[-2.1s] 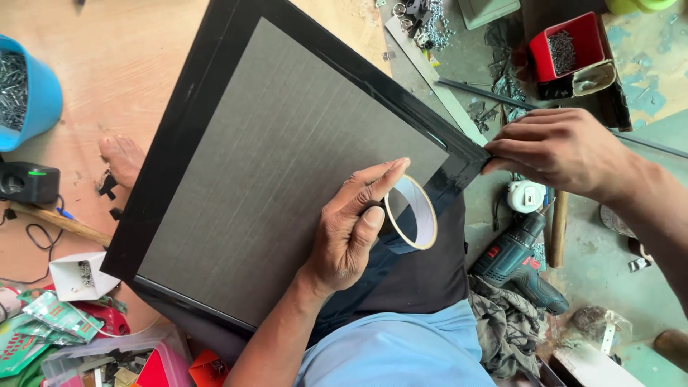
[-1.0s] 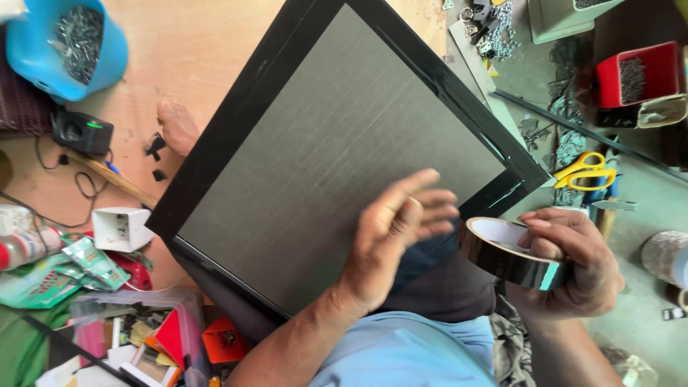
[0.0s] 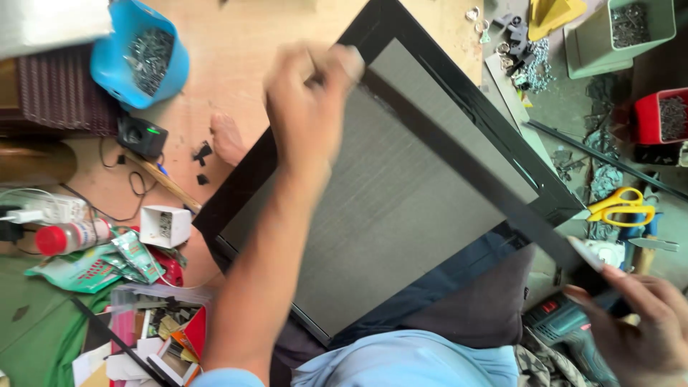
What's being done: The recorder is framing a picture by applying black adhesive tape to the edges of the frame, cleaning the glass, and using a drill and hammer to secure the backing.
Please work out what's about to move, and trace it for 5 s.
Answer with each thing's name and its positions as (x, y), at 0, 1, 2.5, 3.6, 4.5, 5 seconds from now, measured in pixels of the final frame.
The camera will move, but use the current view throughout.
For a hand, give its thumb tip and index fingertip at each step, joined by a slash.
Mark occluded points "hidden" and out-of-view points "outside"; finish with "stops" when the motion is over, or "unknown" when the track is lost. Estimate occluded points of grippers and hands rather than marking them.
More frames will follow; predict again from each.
black-edged picture frame: (385, 188) (389, 186) (392, 200) (397, 198) (381, 193) (382, 191)
roll of black tape: (600, 282) (597, 268) (586, 256) (583, 255) (608, 280) (609, 279)
yellow-handled scissors: (602, 210) (602, 210) (602, 210) (602, 210) (602, 210) (617, 223)
left hand: (359, 63)/(351, 69) (374, 17)/(368, 20) (530, 278)/(531, 175) (537, 236)/(523, 143) (574, 245)/(596, 227) (573, 245)/(601, 222)
right hand: (569, 293)/(608, 276) (573, 260)/(593, 239) (568, 251)/(567, 239) (578, 251)/(581, 228) (673, 247)/(676, 224) (640, 229)/(619, 202)

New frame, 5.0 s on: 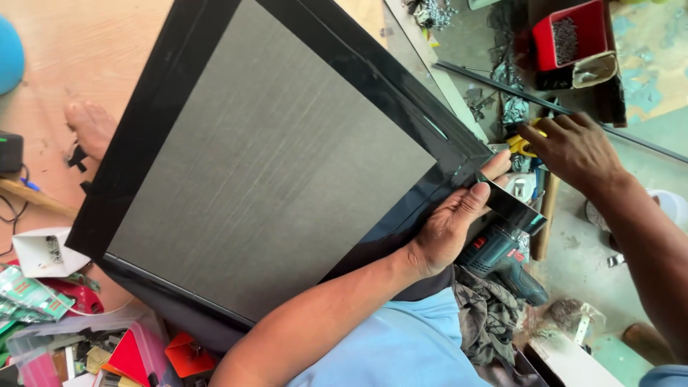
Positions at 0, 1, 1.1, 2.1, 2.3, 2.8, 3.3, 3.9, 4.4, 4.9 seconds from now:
black-edged picture frame: (269, 167) (237, 166) (238, 166) (227, 172) (228, 172) (228, 172) (212, 195) (257, 156) outside (271, 161)
roll of black tape: (514, 209) (503, 207) (507, 208) (510, 213) (511, 274) (392, 295) (366, 278) (313, 270) outside (149, 52)
yellow-handled scissors: (518, 144) (581, 132) (602, 113) (546, 103) (558, 120) (526, 160) stops
left hand: (478, 183)/(502, 152) (461, 180)/(492, 148) (462, 180)/(495, 149) (465, 183)/(507, 159) (502, 237)/(542, 221) (368, 284)/(416, 255) (338, 264)/(374, 229) (271, 272)/(306, 234) outside (74, 21)/outside
right hand: (537, 146)/(518, 124) (587, 159)/(558, 148) (589, 158)/(571, 135) (569, 80)/(554, 74) (582, 102)/(567, 96) (483, 168)/(483, 131) (459, 169)/(459, 139) (119, 59)/(106, 1) outside (445, 156)/(461, 118)

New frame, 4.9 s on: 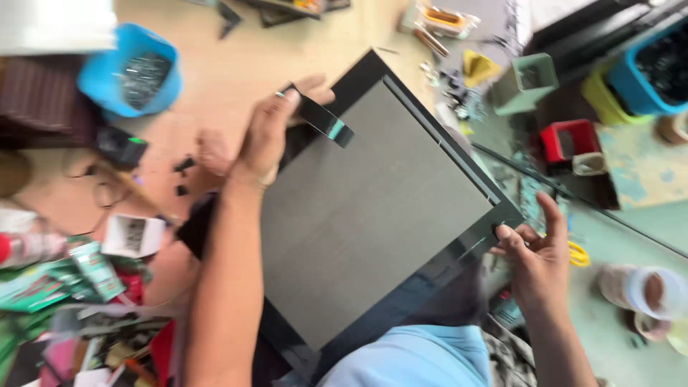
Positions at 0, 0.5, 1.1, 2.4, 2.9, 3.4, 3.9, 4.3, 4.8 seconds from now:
black-edged picture frame: (360, 210) (374, 212) (377, 198) (386, 218) (388, 217) (400, 214) (397, 220) stops
roll of black tape: (320, 118) (342, 125) (458, 236) (556, 290) (550, 285) (568, 285) (560, 280) (555, 276) (551, 274)
left hand: (294, 95)/(324, 83) (316, 95)/(338, 77) (447, 219)/(464, 192) (400, 55)/(391, 62) (405, 55)/(396, 62) (414, 65)/(404, 69) (409, 63)/(403, 68) (402, 60)/(400, 65) (419, 94)/(408, 61)
right hand: (505, 236)/(519, 208) (546, 218)/(527, 208) (444, 275)/(465, 232) (555, 301)/(567, 282) (553, 300)/(560, 278) (559, 290)/(566, 268) (550, 282)/(545, 257) (543, 275)/(537, 253) (543, 272)/(536, 258)

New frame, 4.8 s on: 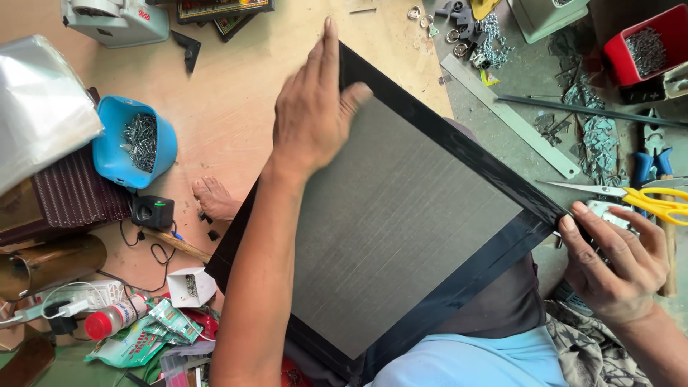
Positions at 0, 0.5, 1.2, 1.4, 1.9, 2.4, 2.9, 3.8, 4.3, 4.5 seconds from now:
black-edged picture frame: (382, 220) (375, 213) (369, 213) (370, 204) (358, 204) (359, 209) (356, 200) (339, 199) (332, 199) (327, 199)
roll of black tape: (583, 234) (582, 222) (576, 231) (583, 233) (605, 259) (612, 264) (613, 271) (596, 269) (591, 274) (585, 311)
yellow-handled scissors: (634, 197) (634, 197) (634, 197) (634, 197) (634, 197) (642, 209) (661, 197) (666, 176) (619, 167) (626, 170)
left hand: (352, 76)/(329, 36) (526, 290)/(541, 192) (384, 101)/(319, 35) (515, 223)/(500, 139) (576, 295)/(566, 258) (580, 248)/(589, 217) (565, 243)/(601, 221) (554, 239)/(588, 219) (552, 243)/(591, 222) (580, 284)/(618, 270)
right hand: (573, 233)/(559, 218) (578, 227)/(564, 209) (562, 221)/(553, 210) (570, 226)/(563, 212) (600, 264)/(607, 235) outside/(681, 204) outside/(681, 208) outside (664, 133)/(646, 132) (666, 146)/(649, 142)

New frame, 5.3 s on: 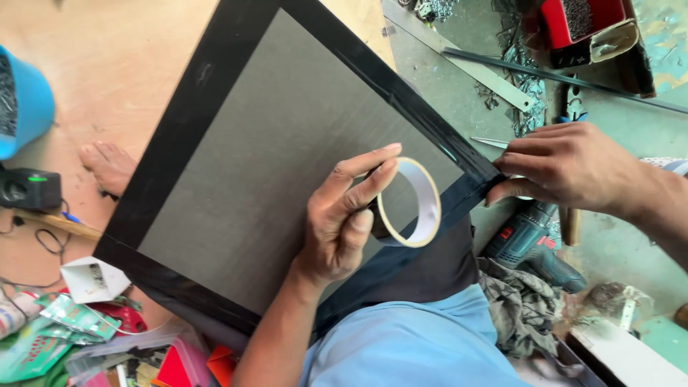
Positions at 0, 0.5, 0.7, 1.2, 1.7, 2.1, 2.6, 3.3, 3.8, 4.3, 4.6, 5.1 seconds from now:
black-edged picture frame: (299, 177) (298, 183) (298, 183) (298, 183) (298, 183) (298, 183) (316, 185) (322, 194) (332, 191) (326, 197) stops
roll of black tape: (406, 203) (391, 201) (393, 206) (397, 196) (544, 235) (527, 217) (522, 215) (534, 208) (527, 204) (520, 202) (524, 201) (537, 216)
left hand: (368, 218)/(395, 166) (343, 208)/(367, 158) (349, 212)/(368, 164) (353, 197)/(357, 173) (221, 37)/(211, 46) (249, 11)/(242, 25) (251, 10)/outside outside/(238, 2) outside/(241, 50) (259, 4)/(240, 16) (446, 188)/(414, 95) (494, 290)/(507, 221)
right hand: (501, 203)/(509, 173) (537, 182)/(511, 152) (468, 213)/(475, 175) (393, 235)/(398, 209) (532, 242)/(548, 212) (517, 223)/(520, 199) (511, 217)/(511, 194) (508, 211)/(505, 188) (507, 211)/(502, 193) (502, 205)/(496, 191) (508, 203)/(506, 192) (510, 210)/(515, 192)

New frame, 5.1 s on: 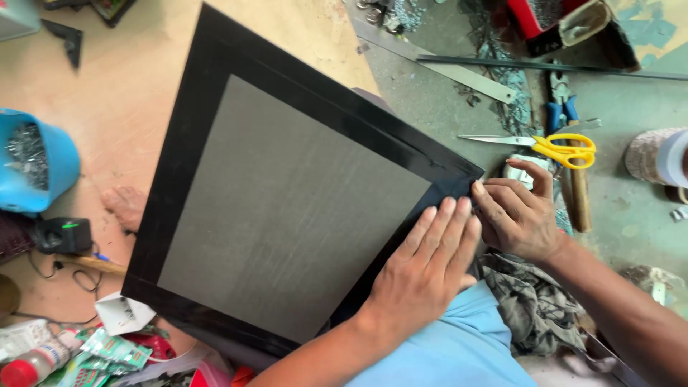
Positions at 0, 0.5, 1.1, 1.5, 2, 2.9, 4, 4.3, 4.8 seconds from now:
black-edged picture frame: (292, 210) (276, 211) (271, 212) (258, 205) (254, 202) (265, 198) (272, 191) (271, 207) (206, 253)
roll of black tape: (489, 200) (508, 220) (477, 215) (433, 227) (417, 231) (492, 269) outside (640, 8) (640, 8)
yellow-handled scissors: (542, 145) (542, 145) (561, 138) (601, 100) (575, 97) (542, 127) (523, 131) stops
grey patterned rag: (527, 303) (527, 303) (527, 303) (527, 303) (527, 303) (527, 303) (527, 303) (527, 303) (519, 234)
left hand: (465, 282)/(463, 213) (473, 197)/(499, 174) (472, 202)/(489, 164) (463, 201)/(489, 161) (461, 198)/(492, 165) (527, 264)/(560, 242) (491, 173)/(474, 131) (461, 156)/(459, 138) (387, 223)/(368, 159)
right hand: (474, 200)/(471, 182) (559, 188)/(551, 164) (578, 168)/(576, 143) (599, 107)/(625, 60) (587, 86)/(579, 62) (575, 147)/(570, 124) (672, 30)/outside (548, 251)/(539, 226) (555, 206)/(523, 186)

